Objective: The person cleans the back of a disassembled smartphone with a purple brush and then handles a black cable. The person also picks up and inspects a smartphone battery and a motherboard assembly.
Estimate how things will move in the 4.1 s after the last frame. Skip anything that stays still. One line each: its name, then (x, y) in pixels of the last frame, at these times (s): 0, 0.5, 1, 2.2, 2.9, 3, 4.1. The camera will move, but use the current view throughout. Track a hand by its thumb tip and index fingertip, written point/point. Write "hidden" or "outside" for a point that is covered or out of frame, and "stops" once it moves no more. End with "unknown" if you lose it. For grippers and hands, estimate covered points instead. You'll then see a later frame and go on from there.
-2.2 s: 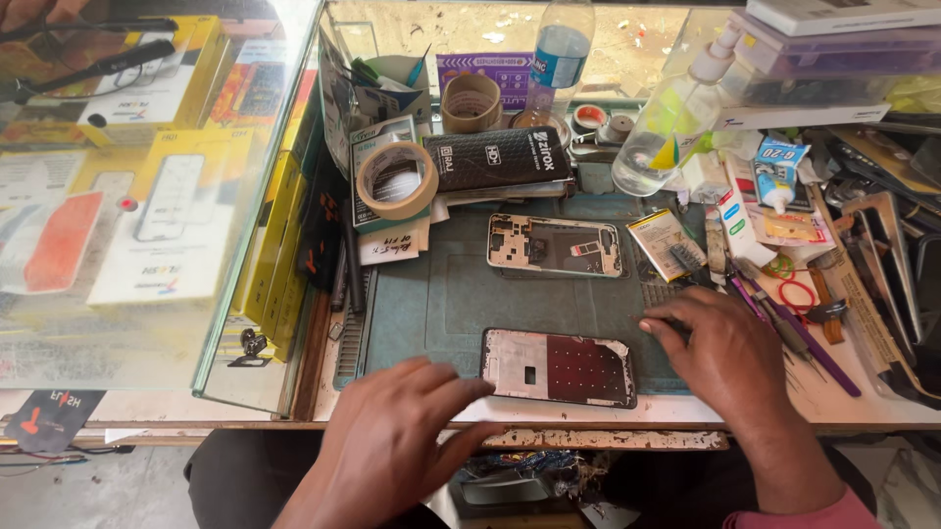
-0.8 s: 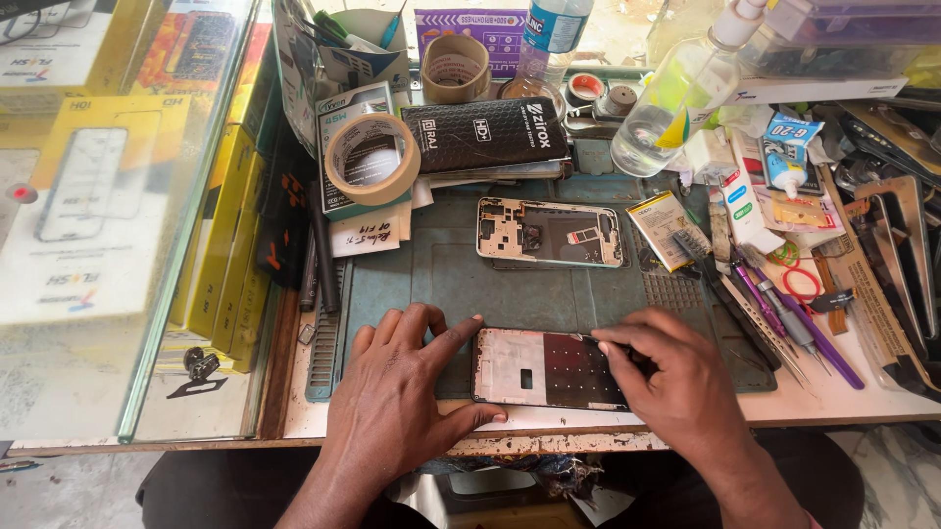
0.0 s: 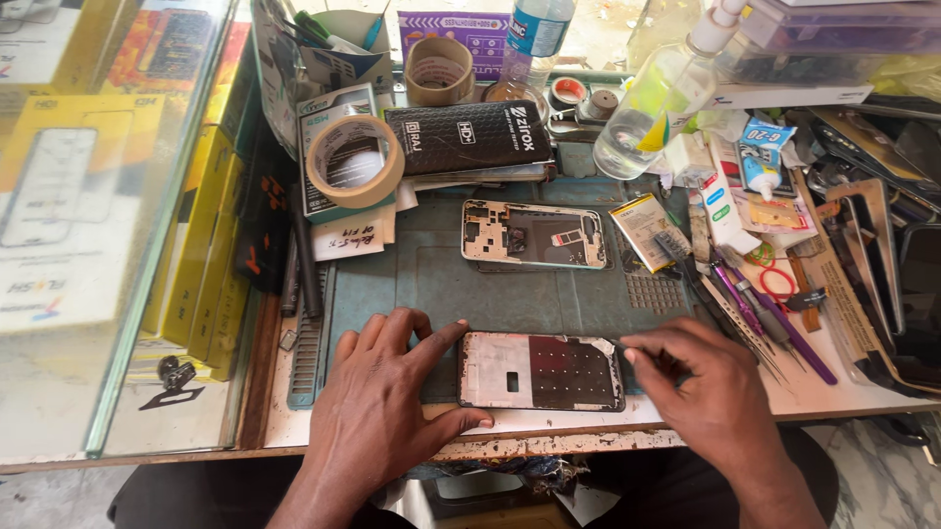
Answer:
thin metal scraping tool: (617, 344) (631, 332) (623, 341) (606, 339) (611, 338) (593, 335) hidden
right hand: (631, 356)/(627, 336) (643, 340)/(641, 325) (634, 350)/(635, 330) (617, 342)/(618, 331) (623, 343)/(622, 329) (606, 340)/(606, 326) (613, 328)/(614, 313)

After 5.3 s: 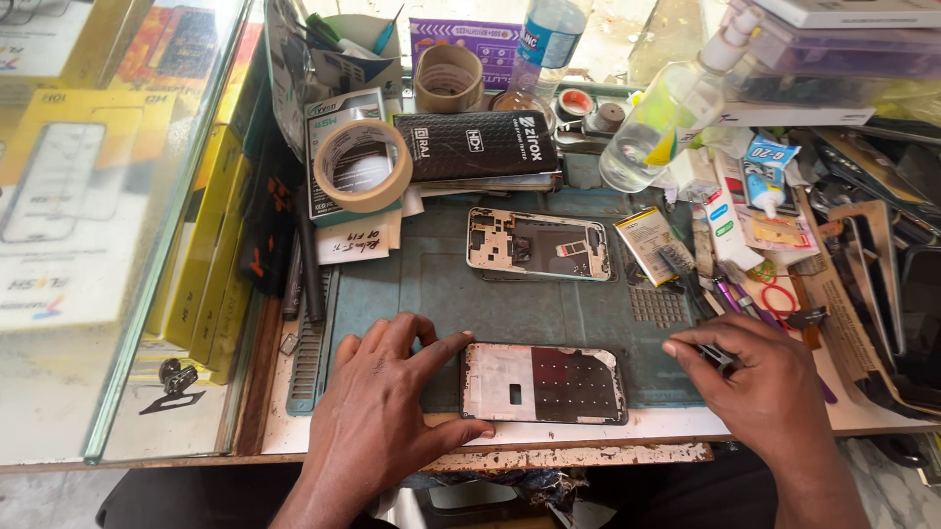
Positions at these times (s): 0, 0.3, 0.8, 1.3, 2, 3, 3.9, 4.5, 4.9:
black and silver phone chassis: (543, 384) (545, 385) (547, 386) (547, 387) (542, 387) (513, 392) (525, 388) (541, 393) (543, 384)
thin metal scraping tool: (709, 354) (663, 354) (591, 353) (584, 352) (545, 349) hidden hidden (614, 369) (628, 376)
left hand: (488, 444)/(464, 335) (496, 458)/(464, 336) (490, 446)/(465, 340) (488, 446)/(465, 343) (484, 441)/(465, 335) (470, 460)/(446, 344) (478, 456)/(452, 346) (480, 450)/(460, 339) (489, 448)/(463, 332)
right hand: (672, 347)/(678, 330) (655, 356)/(655, 315) (608, 361)/(605, 347) (601, 362)/(599, 347) (557, 358)/(558, 344) (473, 362)/(469, 347) (495, 415)/(488, 402) (626, 378)/(625, 362) (641, 374)/(640, 361)

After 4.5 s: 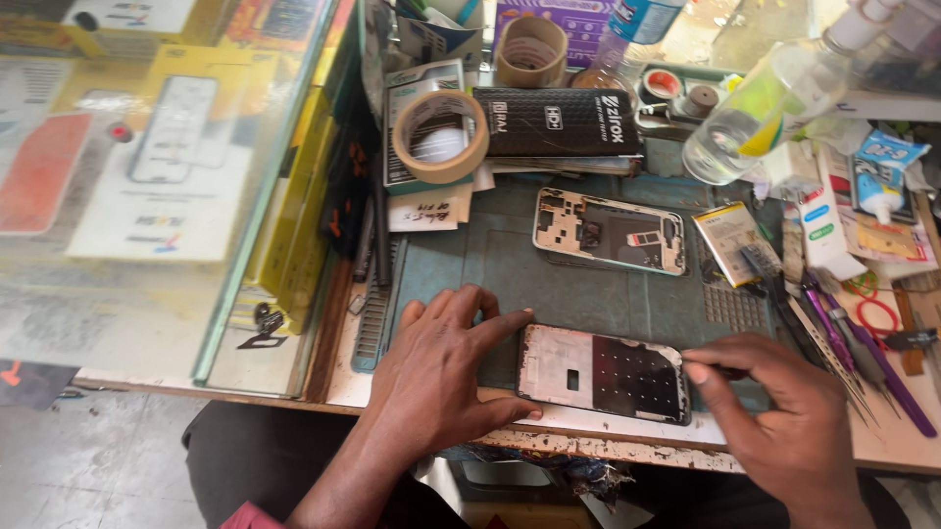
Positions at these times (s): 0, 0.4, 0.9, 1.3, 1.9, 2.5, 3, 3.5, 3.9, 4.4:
black and silver phone chassis: (603, 375) (606, 367) (606, 364) (613, 367) (633, 359) (694, 388) (708, 432) (650, 371) (631, 375) (638, 379)
left hand: (536, 424)/(523, 313) (545, 422)/(525, 307) (552, 417)/(530, 301) (544, 418)/(538, 299) (579, 415)/(543, 313) outside/(615, 413) (612, 405)/(620, 359) (577, 376)/(586, 340) (569, 380)/(578, 330) (569, 386)/(562, 336)
right hand: (695, 370)/(695, 353) (709, 369)/(709, 355) (701, 371)/(706, 356) (737, 376)/(738, 360) (682, 455)/(657, 429) (739, 418)/(726, 402) (724, 395)/(692, 373) (704, 315)/(709, 291) (611, 347)/(603, 326) (589, 358)/(589, 343)

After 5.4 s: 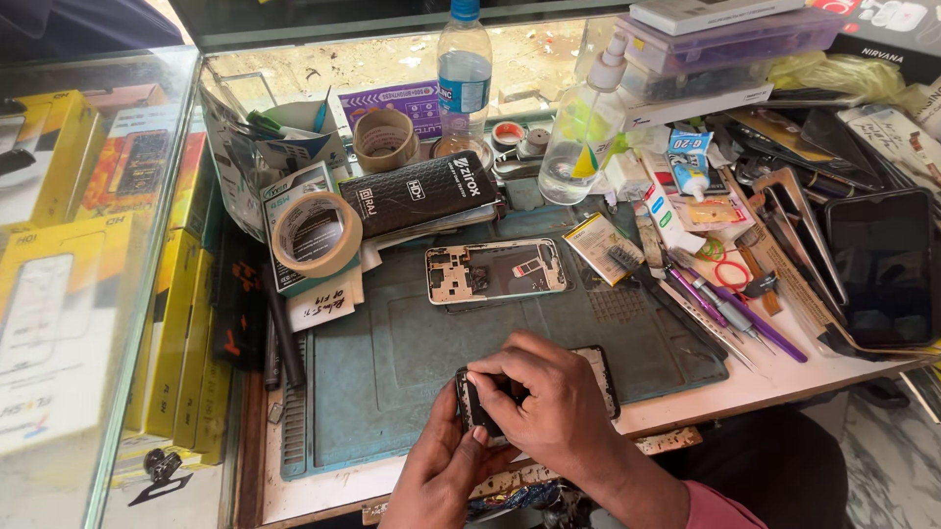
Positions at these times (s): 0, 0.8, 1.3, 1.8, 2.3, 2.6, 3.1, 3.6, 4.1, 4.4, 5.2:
black and silver phone chassis: (537, 395) (536, 394) (536, 398) (512, 387) (529, 404) (530, 421) (521, 435) (521, 431) (526, 435) (543, 415) (515, 406)
thin metal scraping tool: hidden hidden hidden (557, 354) (597, 366) (583, 363) (505, 398) (501, 401) hidden hidden hidden
left hand: (479, 426)/(474, 368) (476, 425)/(475, 371) (483, 431)/(481, 373) (462, 428)/(456, 371) (461, 419)/(481, 382) (480, 431)/(504, 407) (489, 439)/(511, 413) (495, 442)/(513, 413) (486, 437)/(509, 401) (470, 420)/(473, 382) (472, 464)/(426, 391)
right hand: (476, 376)/(478, 363) (482, 380)/(497, 373) (461, 390)/(464, 377) (568, 361)/(569, 351) (611, 377)/(612, 361) (602, 374)/(603, 354) (520, 408)/(519, 390) (514, 407)/(512, 393) (550, 394)/(549, 380) (586, 381)/(577, 374) (539, 376)/(538, 364)

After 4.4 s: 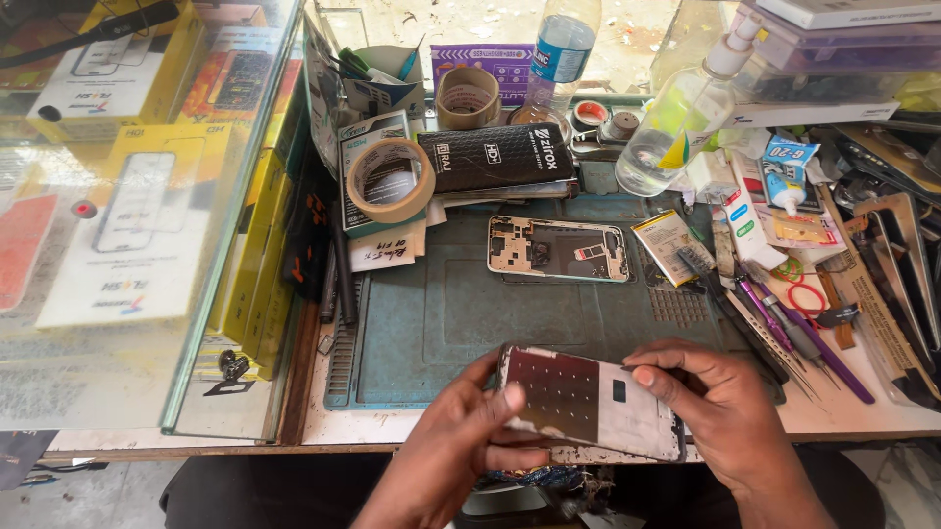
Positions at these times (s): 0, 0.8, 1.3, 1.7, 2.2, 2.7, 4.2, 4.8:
black and silver phone chassis: (591, 403) (562, 389) (550, 383) (549, 381) (550, 382) (556, 383) hidden (564, 390)
thin metal scraping tool: hidden hidden (556, 351) (547, 349) (531, 346) (534, 348) hidden hidden
left hand: (523, 392)/(522, 358) (510, 438)/(472, 359) (526, 431)/(516, 368) (527, 428)/(516, 369) (525, 427)/(517, 368) (532, 426)/(523, 370) (509, 420)/(511, 382) (530, 428)/(521, 371)
right hand: (639, 378)/(629, 369) (592, 364)/(592, 352) (578, 362)/(568, 344) (559, 354)/(560, 343) (542, 350)/(544, 343) (548, 352)/(548, 345) (406, 371)/(352, 325) (646, 338)/(627, 329)

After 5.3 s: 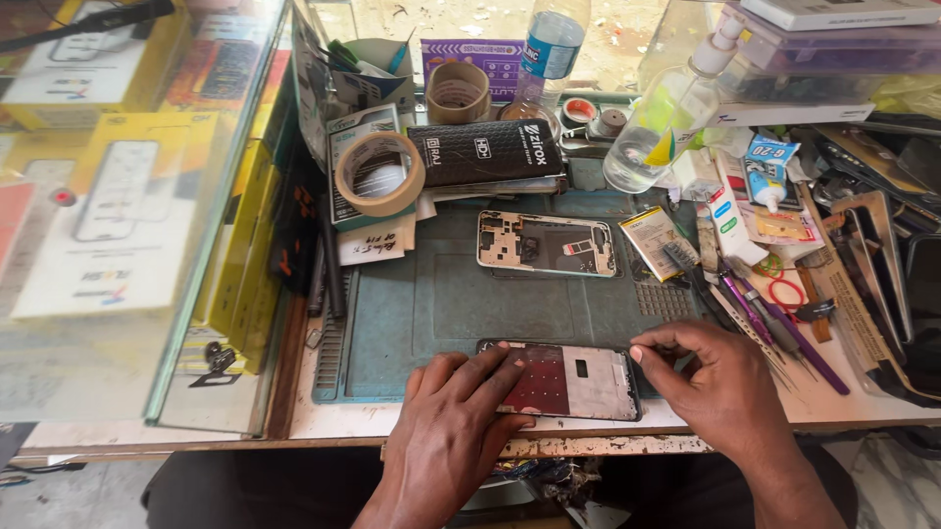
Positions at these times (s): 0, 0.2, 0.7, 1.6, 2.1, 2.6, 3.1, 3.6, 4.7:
black and silver phone chassis: (559, 381) (557, 376) (557, 376) (555, 375) (556, 377) (555, 376) (555, 376) (551, 376) (537, 376)
thin metal scraping tool: (626, 348) (628, 350) (610, 346) (585, 344) (595, 346) (594, 345) hidden hidden (534, 343)
right hand: (637, 354)/(638, 339) (641, 360)/(641, 348) (625, 354)/(622, 347) (598, 351)/(599, 342) (603, 354)/(611, 350) (605, 353)/(613, 349) (590, 350)/(598, 346) (561, 347)/(567, 341) (539, 350)/(550, 346)

